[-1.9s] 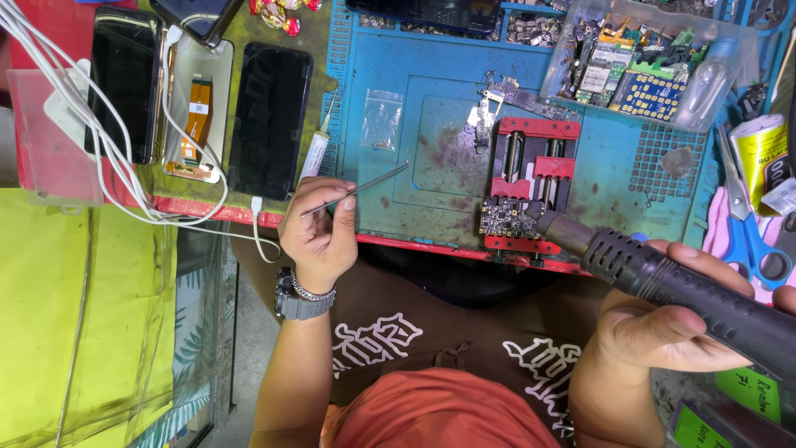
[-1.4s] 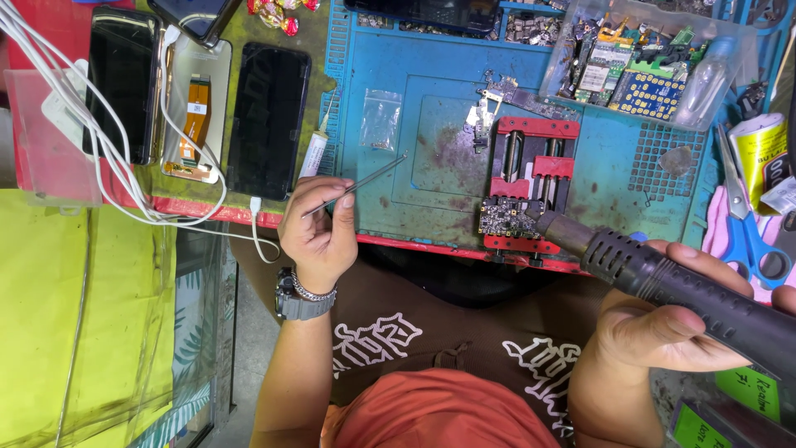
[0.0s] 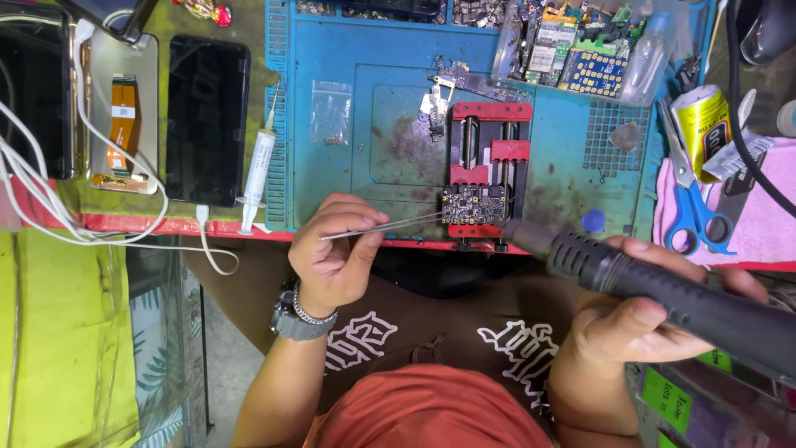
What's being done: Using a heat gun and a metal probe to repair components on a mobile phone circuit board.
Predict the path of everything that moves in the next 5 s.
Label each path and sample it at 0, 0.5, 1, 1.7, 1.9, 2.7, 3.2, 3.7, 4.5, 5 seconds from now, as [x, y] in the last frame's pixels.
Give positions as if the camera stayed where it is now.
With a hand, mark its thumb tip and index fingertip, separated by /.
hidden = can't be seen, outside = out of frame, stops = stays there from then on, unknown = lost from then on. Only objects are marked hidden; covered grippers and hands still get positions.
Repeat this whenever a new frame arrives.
metal tweezers: [383, 227] [375, 226] [380, 231] [376, 230] [375, 231] [369, 232] [367, 233] [369, 232] stops
black heat gun: [665, 296] [630, 278] [618, 268] [606, 263] [602, 264] [578, 261] [555, 223] [560, 227] [564, 231] [578, 236]
right hand: [651, 298]/[735, 279] [591, 285]/[668, 258] [574, 271]/[657, 240] [565, 267]/[652, 232] [559, 273]/[647, 238] [538, 265]/[630, 232] [511, 231]/[598, 178] [518, 231]/[606, 176] [522, 236]/[608, 191] [522, 240]/[609, 193]

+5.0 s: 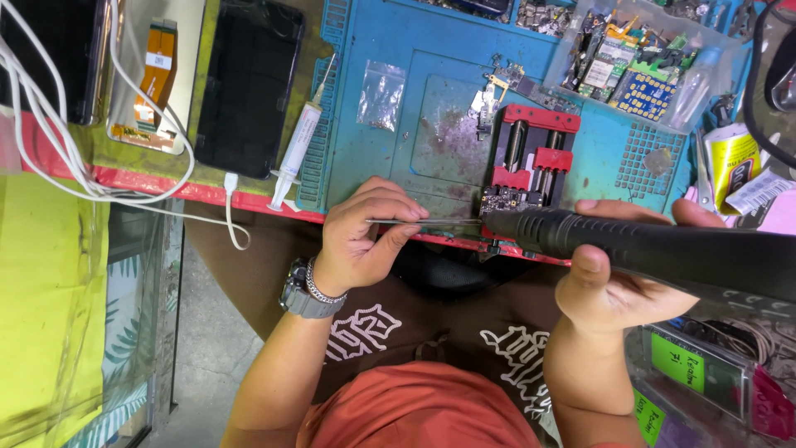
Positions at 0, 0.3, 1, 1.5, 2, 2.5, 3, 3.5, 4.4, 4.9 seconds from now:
metal tweezers: [423, 221] [423, 220] [357, 164] [351, 166] [352, 166] [356, 164] [364, 158] outside [428, 210] [419, 224]
black heat gun: [647, 250] [662, 258] [674, 268] [674, 267] [678, 267] [684, 273] [706, 286] [736, 307] [701, 279] [669, 237]
left hand: [416, 224]/[415, 219] [417, 223]/[416, 216] [349, 175]/[342, 165] [343, 173]/[339, 166] [340, 174]/[336, 170] [346, 172]/[342, 165] [361, 165]/[356, 154] [500, 1]/outside [420, 214]/[417, 206] [414, 226]/[409, 221]
right hand: [588, 247]/[682, 211] [598, 252]/[690, 220] [619, 265]/[712, 244] [625, 265]/[711, 242] [630, 265]/[714, 240] [633, 270]/[715, 250] [650, 285]/[741, 263] [659, 289]/[741, 261] [635, 273]/[720, 244] [603, 238]/[686, 196]

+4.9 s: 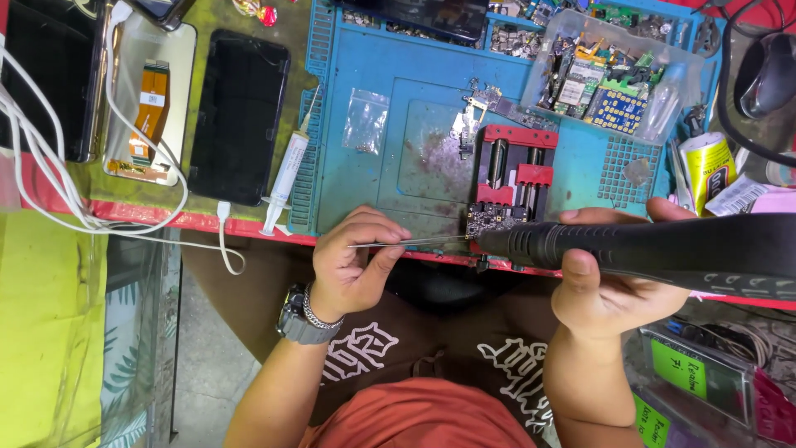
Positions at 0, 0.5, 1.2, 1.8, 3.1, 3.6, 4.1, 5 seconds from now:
black heat gun: [641, 249] [632, 248] [635, 253] [636, 204] [639, 190] [652, 192] [645, 196] [657, 198]
right hand: [579, 252]/[655, 209] [576, 248]/[661, 212] [575, 254]/[655, 216] [548, 215]/[623, 158] [517, 220]/[582, 166] [531, 221]/[605, 167] [521, 224]/[593, 171] [535, 225]/[610, 173]

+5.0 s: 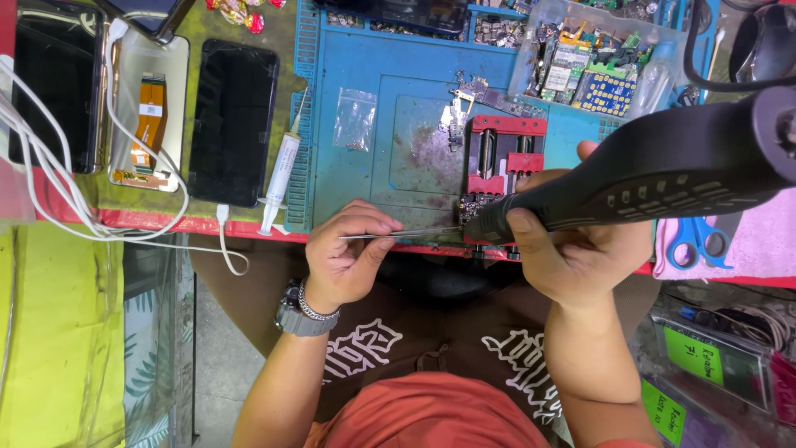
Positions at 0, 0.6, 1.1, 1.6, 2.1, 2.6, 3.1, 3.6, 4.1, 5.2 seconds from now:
black heat gun: [637, 174] [635, 179] [643, 180] [640, 181] [644, 188] [645, 196] [644, 200] [643, 202] [649, 211] [647, 230]
right hand: [520, 209]/[589, 153] [518, 214]/[586, 156] [529, 206]/[591, 155] [529, 208]/[591, 155] [531, 212]/[591, 164] [536, 214]/[605, 159] [531, 216]/[590, 173] [534, 219]/[591, 175] [565, 223]/[627, 178] [577, 237]/[640, 190]

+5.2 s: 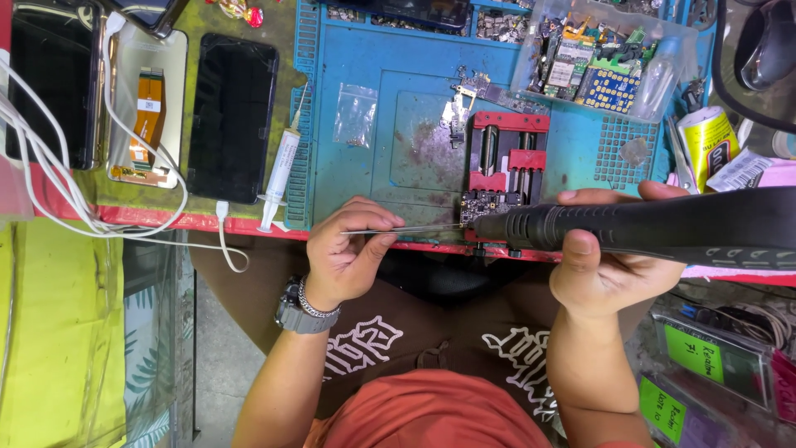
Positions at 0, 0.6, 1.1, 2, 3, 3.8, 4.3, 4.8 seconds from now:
metal tweezers: [400, 229] [402, 228] [402, 228] [403, 227] [404, 228] [405, 228] [403, 228] [357, 226]
black heat gun: [649, 229] [648, 233] [648, 231] [645, 230] [647, 230] [649, 231] [653, 233] [664, 245]
left hand: [393, 234]/[388, 227] [394, 234]/[389, 227] [394, 234]/[389, 227] [397, 233]/[390, 227] [397, 232]/[393, 228] [397, 233]/[393, 229] [397, 232]/[390, 228] [353, 229]/[346, 225]
right hand: [579, 236]/[642, 188] [573, 238]/[631, 196] [576, 234]/[640, 187] [571, 234]/[636, 190] [575, 236]/[641, 191] [579, 235]/[650, 191] [583, 237]/[646, 197] [627, 254]/[671, 231]

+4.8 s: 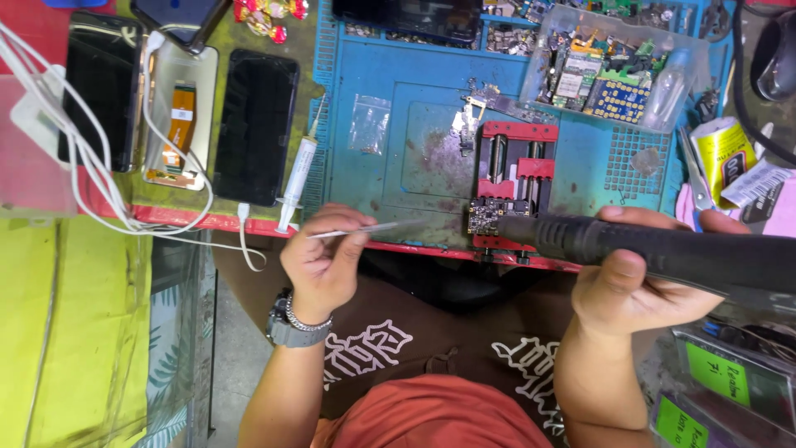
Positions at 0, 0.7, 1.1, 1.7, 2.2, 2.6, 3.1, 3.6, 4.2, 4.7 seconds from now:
metal tweezers: [367, 229] [337, 185] [343, 205] [341, 177] [352, 169] [364, 202] [413, 233] stops
black heat gun: [665, 253] [669, 258] [668, 266] [669, 267] [673, 267] [675, 269] [659, 260] [643, 247] [646, 251] [651, 247]
left hand: [363, 231]/[356, 227] [331, 195]/[324, 187] [333, 213]/[329, 208] [334, 185]/[331, 179] [342, 179]/[342, 173] [362, 206]/[356, 202] [408, 237]/[404, 232] stops
right hand: [627, 261]/[674, 239] [631, 262]/[706, 225] [636, 275]/[686, 260] [636, 273]/[712, 237] [636, 272]/[700, 247] [642, 272]/[719, 245] [613, 265]/[641, 259] [596, 254]/[665, 220] [601, 258]/[664, 233] [607, 253]/[671, 225]

